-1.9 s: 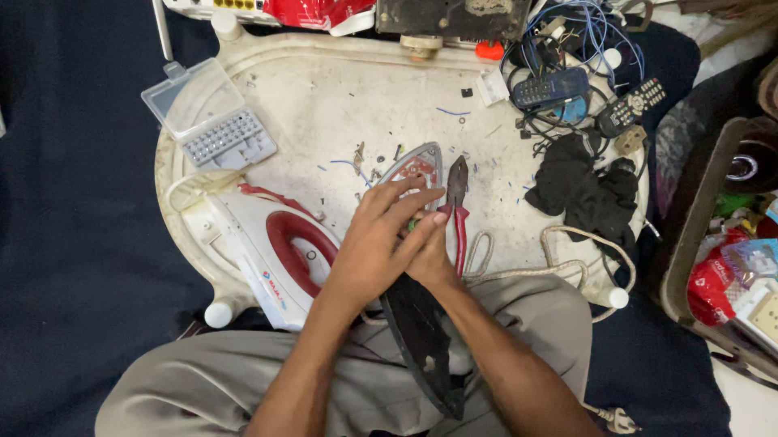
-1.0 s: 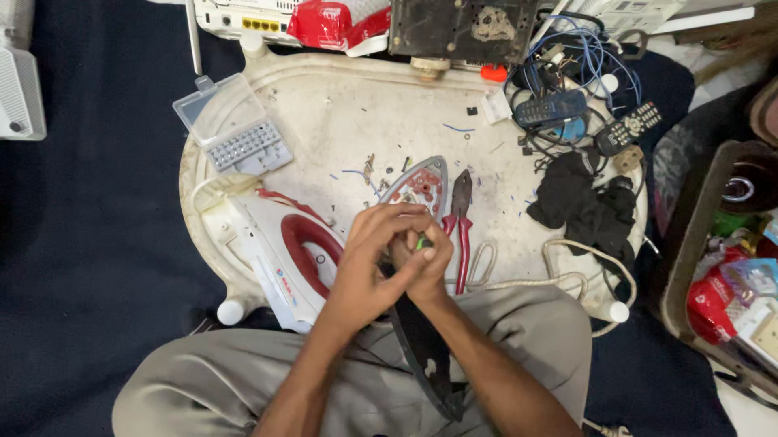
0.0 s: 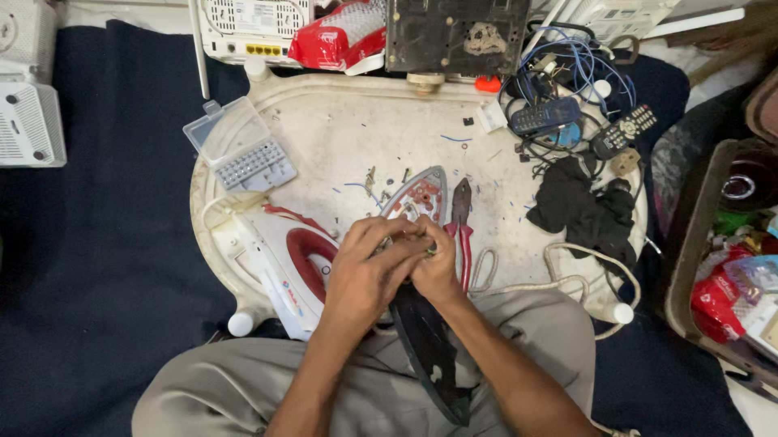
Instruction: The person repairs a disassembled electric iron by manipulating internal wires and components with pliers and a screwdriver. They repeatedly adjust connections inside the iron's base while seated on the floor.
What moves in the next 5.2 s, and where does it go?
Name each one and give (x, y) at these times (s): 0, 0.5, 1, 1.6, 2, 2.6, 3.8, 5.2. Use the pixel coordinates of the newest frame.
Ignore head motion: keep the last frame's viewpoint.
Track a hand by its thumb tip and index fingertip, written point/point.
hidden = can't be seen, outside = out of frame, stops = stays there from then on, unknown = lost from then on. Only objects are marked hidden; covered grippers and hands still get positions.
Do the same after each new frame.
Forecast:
left hand: (419, 262)/(426, 237) (420, 253)/(424, 233) (431, 253)/(422, 232) (487, 200)/(459, 206) (464, 187)/(443, 199) (431, 178)/(419, 185) (434, 184)/(419, 196) (413, 248)/(425, 229)
right hand: (402, 241)/(404, 241) (396, 241)/(409, 218) (403, 226)/(407, 245) (397, 248)/(393, 232) (395, 253)/(391, 237) (395, 258)/(390, 240) (391, 257)/(389, 234) (407, 249)/(425, 223)

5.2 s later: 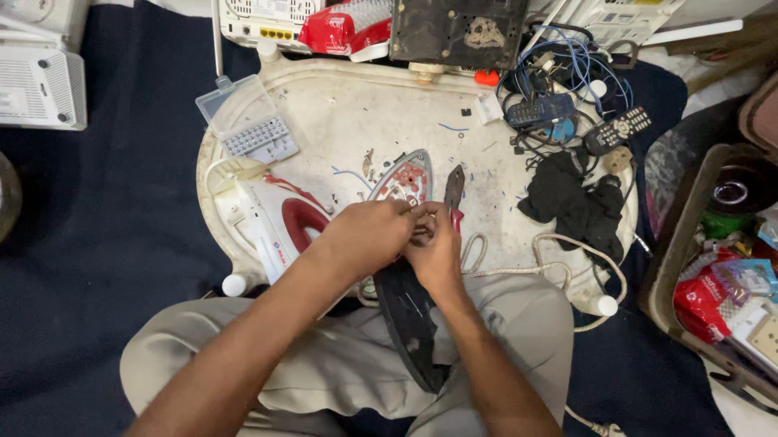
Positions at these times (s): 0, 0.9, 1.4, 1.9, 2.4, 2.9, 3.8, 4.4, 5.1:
red-handled pliers: (453, 211) (449, 210) (443, 214) (442, 212) (444, 203) (480, 202) (481, 241) (423, 286) (408, 271)
left hand: (399, 232)/(413, 216) (414, 245)/(404, 245) (400, 232)/(397, 230) (415, 213)/(412, 212) (385, 219)/(385, 215) (412, 211)/(414, 202) (415, 237)/(411, 225) (400, 231)/(391, 209) (392, 242)/(390, 207)
right hand: (396, 236)/(415, 211) (424, 243)/(439, 223) (414, 236)/(467, 219) (435, 229)/(449, 215) (435, 227)/(444, 206) (476, 214)/(479, 199) (494, 256)/(470, 241) (445, 300)/(429, 303) (423, 282)/(393, 282)

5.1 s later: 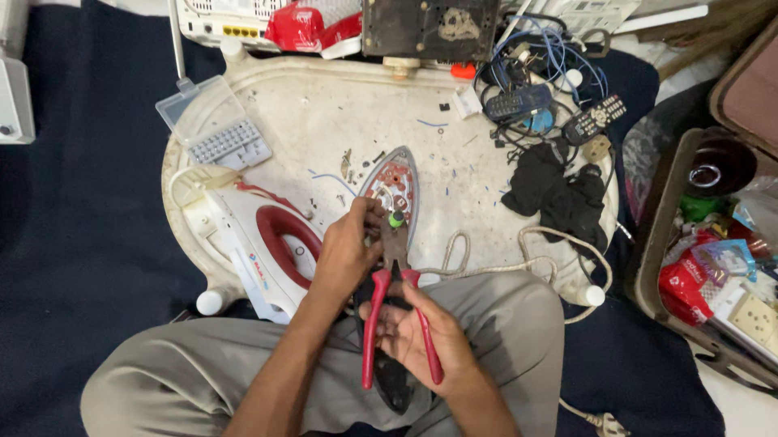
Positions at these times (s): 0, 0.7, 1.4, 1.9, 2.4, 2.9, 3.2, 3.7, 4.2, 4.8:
red-handled pliers: (396, 274) (386, 279) (398, 287) (402, 290) (413, 287) (418, 281) (419, 280) (424, 277) (406, 280) (404, 283)
metal iron soleplate: (388, 199) (388, 199) (372, 194) (366, 198) (368, 202) (368, 203) (368, 204) (369, 205) (372, 199) (380, 201)
left hand: (379, 244)/(375, 208) (410, 181)/(384, 146) (418, 193)/(420, 167) (395, 205)/(405, 163) (390, 203)/(387, 156) (386, 209)/(376, 160) (384, 206)/(369, 163) (378, 215)/(359, 173) (416, 189)/(401, 155) (453, 199)/(429, 169)
right hand: (413, 285)/(382, 286) (390, 292)/(362, 296) (402, 298)/(382, 308) (403, 300)/(386, 314) (416, 299)/(406, 315) (423, 294)/(415, 313) (423, 294)/(421, 315) (430, 290)/(430, 315) (410, 296)/(381, 297) (390, 299)/(364, 296)

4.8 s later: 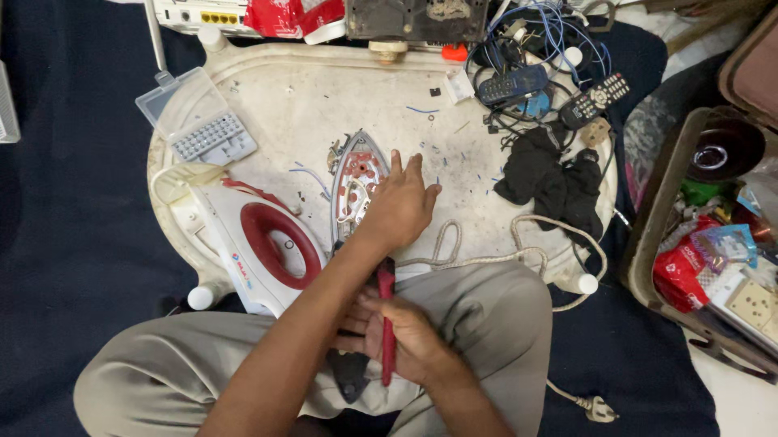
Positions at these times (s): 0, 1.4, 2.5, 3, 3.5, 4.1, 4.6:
red-handled pliers: (382, 277) (372, 280) (400, 262) (380, 272) (364, 275) (416, 305) (420, 199)
metal iron soleplate: (360, 191) (341, 196) (345, 197) (348, 194) (350, 191) (359, 198) (354, 193)
left hand: (435, 188)/(411, 156) (394, 193)/(348, 177) (386, 200)/(355, 195) (373, 193)/(366, 201) (388, 186)/(369, 195) (389, 182)/(369, 193) (384, 179)/(364, 190)
right hand: (367, 294)/(341, 290) (375, 286)/(354, 311) (407, 271)/(411, 302) (391, 291)/(371, 311) (371, 299)/(344, 294) (416, 321)/(402, 305) (412, 218)/(436, 181)

